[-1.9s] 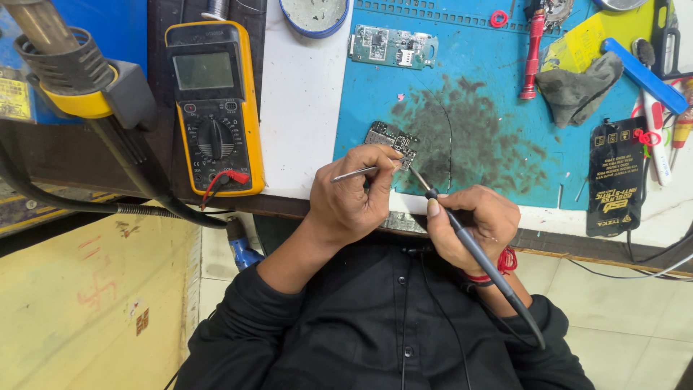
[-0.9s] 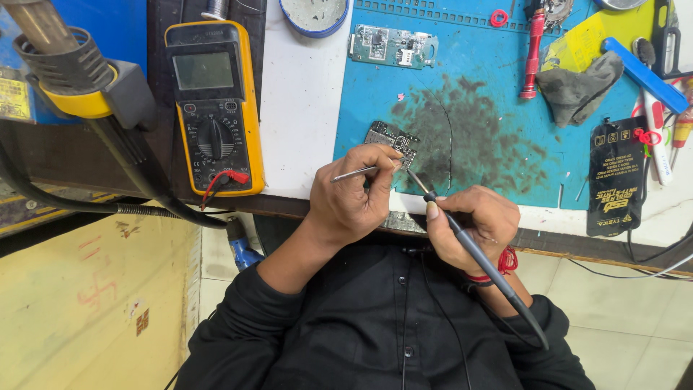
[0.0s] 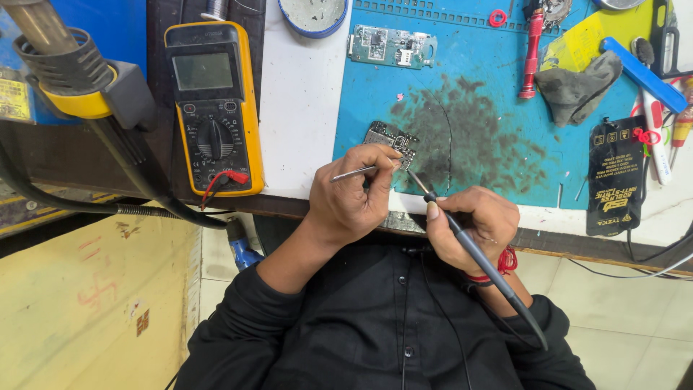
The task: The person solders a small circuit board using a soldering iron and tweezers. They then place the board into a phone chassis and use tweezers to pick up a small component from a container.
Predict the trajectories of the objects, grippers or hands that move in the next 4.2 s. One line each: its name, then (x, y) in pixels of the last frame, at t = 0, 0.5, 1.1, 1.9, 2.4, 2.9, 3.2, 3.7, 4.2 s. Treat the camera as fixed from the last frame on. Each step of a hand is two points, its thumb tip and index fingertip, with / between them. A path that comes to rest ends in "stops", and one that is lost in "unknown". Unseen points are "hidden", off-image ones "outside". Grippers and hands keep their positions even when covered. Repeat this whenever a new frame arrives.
soldering iron with grey handle: (471, 247) (455, 220) (447, 204) (443, 195) (502, 232) (507, 234) (505, 230) stops
metal tweezers: (366, 170) (348, 167) (328, 162) (340, 169) (370, 173) stops
small black circuit board: (391, 142) (393, 148) (392, 148) (400, 163) (408, 154) stops
left hand: (397, 163)/(384, 158) (382, 162)/(365, 155) (361, 159)/(342, 149) (371, 165)/(353, 153) (402, 170)/(390, 163) stops
right hand: (432, 202)/(444, 203) (418, 190)/(442, 167) (419, 170)/(439, 144) (419, 173)/(438, 139) (465, 195)/(474, 184) (467, 194)/(469, 195) (462, 187)/(467, 188) stops

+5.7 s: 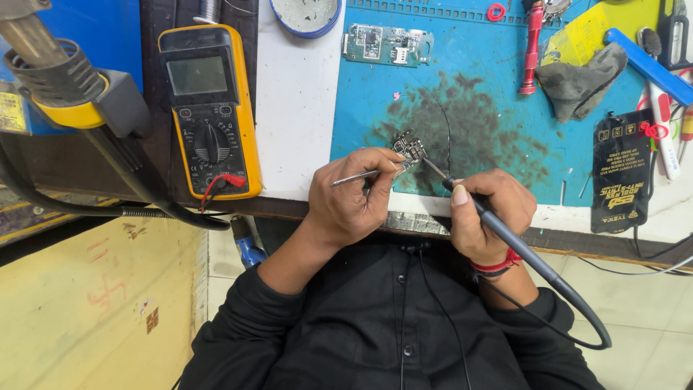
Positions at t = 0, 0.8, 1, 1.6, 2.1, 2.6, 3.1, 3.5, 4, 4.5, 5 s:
soldering iron with grey handle: (501, 230) (501, 230) (501, 230) (500, 230) (501, 228) (489, 241) stops

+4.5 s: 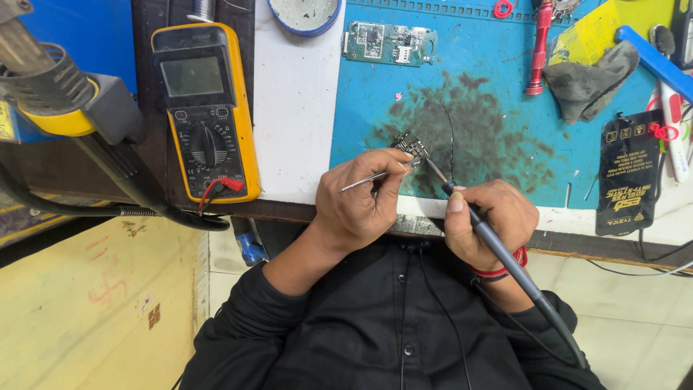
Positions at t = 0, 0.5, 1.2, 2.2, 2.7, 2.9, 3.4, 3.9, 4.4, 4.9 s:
right hand: (456, 191)/(465, 196) (454, 191)/(463, 196) (451, 192)/(461, 195) (452, 191)/(461, 195) (445, 195)/(462, 190) stops

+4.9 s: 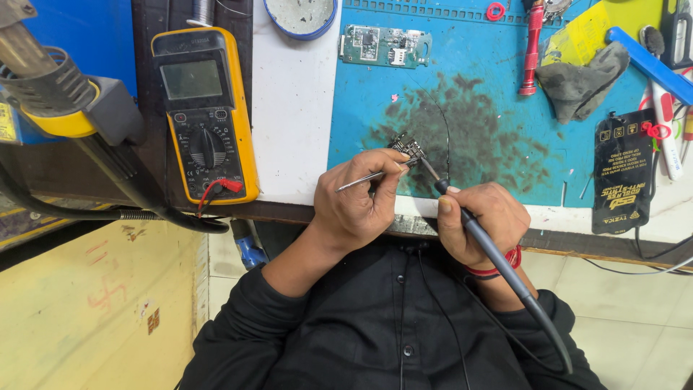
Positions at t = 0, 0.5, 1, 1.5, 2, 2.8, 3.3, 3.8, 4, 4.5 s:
soldering iron with grey handle: (488, 247) (488, 246) (487, 245) (489, 244) (498, 243) (501, 243) stops

